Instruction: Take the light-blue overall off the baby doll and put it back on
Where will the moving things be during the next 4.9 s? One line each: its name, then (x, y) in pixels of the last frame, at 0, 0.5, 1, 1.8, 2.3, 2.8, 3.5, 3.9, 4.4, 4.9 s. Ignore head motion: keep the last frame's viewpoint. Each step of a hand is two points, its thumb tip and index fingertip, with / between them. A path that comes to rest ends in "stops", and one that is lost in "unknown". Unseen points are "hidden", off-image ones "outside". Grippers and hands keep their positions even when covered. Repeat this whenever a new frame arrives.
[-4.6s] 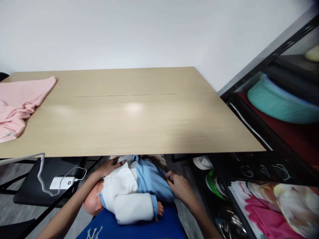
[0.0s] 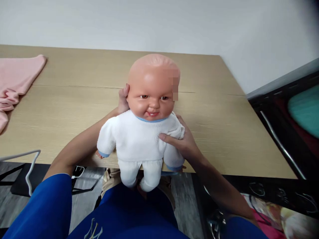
baby doll in white top: (144, 136) (142, 125) (142, 107) stops
right hand: (156, 135)/(163, 116) (159, 112)/(160, 103) (162, 112)/(168, 100) (163, 113)/(169, 102) (164, 114)/(168, 104) stops

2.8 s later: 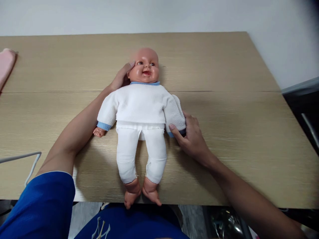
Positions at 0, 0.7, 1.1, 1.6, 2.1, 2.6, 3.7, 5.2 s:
light-blue elephant overall: hidden hidden hidden hidden hidden hidden (157, 181) outside
left hand: (134, 60)/(144, 67) (134, 60)/(145, 68) (131, 60)/(144, 66) (132, 60)/(139, 70) (133, 61)/(145, 66) (126, 61)/(134, 63) (145, 206)/(145, 191) outside
right hand: (170, 126)/(175, 111) (169, 126)/(175, 111) (169, 126)/(175, 111) (169, 127)/(174, 111) (169, 126)/(174, 111) (169, 124)/(177, 106) (158, 186)/(159, 175) outside

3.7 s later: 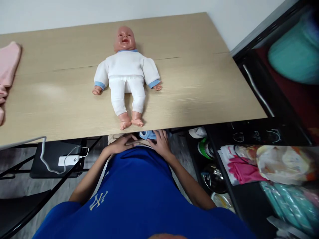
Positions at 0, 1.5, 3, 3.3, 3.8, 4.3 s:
light-blue elephant overall: (148, 135) (136, 139) (124, 115) (122, 114) (119, 117) (124, 116)
left hand: (138, 145)/(138, 140) (141, 152)/(135, 132) (123, 91)/(116, 82) (109, 94)/(100, 83) (113, 111)/(100, 91) (117, 112)/(109, 103)
right hand: (149, 138)/(149, 132) (142, 132)/(135, 133) (125, 101)/(121, 77) (135, 115)/(133, 103) (128, 115)/(124, 95) (125, 117)/(128, 108)

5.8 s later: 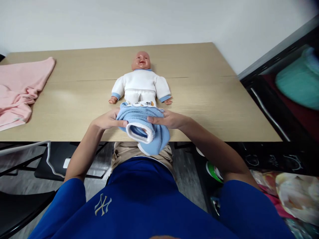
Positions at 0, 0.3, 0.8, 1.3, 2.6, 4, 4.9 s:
light-blue elephant overall: (143, 125) (145, 125) (146, 124) (146, 111) (144, 111) (148, 107) (147, 108)
left hand: (130, 126)/(131, 123) (135, 123)/(135, 125) (135, 121)/(134, 112) (135, 109)/(134, 103) (130, 113)/(130, 109) (148, 106)/(147, 103) (146, 106)/(145, 106)
right hand: (144, 121)/(134, 120) (142, 132)/(137, 122) (144, 119)/(146, 119) (144, 105)/(144, 104) (143, 111)/(139, 105) (158, 101)/(150, 104) (159, 117)/(153, 117)

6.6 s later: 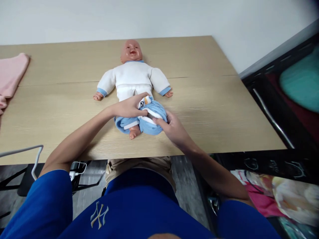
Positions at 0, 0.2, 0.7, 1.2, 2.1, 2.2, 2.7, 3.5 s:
light-blue elephant overall: (145, 117) (147, 124) (152, 127) (147, 123) (143, 118) (142, 117) (147, 114) (140, 113)
left hand: (148, 114)/(151, 105) (143, 123)/(147, 111) (146, 126)/(146, 115) (146, 120)/(148, 110) (146, 120)/(141, 119) (146, 120)/(139, 118) (150, 107)/(145, 110) (124, 112)/(124, 111)
right hand: (151, 117)/(150, 112) (152, 127)/(154, 124) (161, 128)/(162, 127) (157, 124)/(156, 120) (157, 122)/(156, 117) (157, 123)/(158, 115) (163, 97)/(160, 101) (148, 98)/(151, 99)

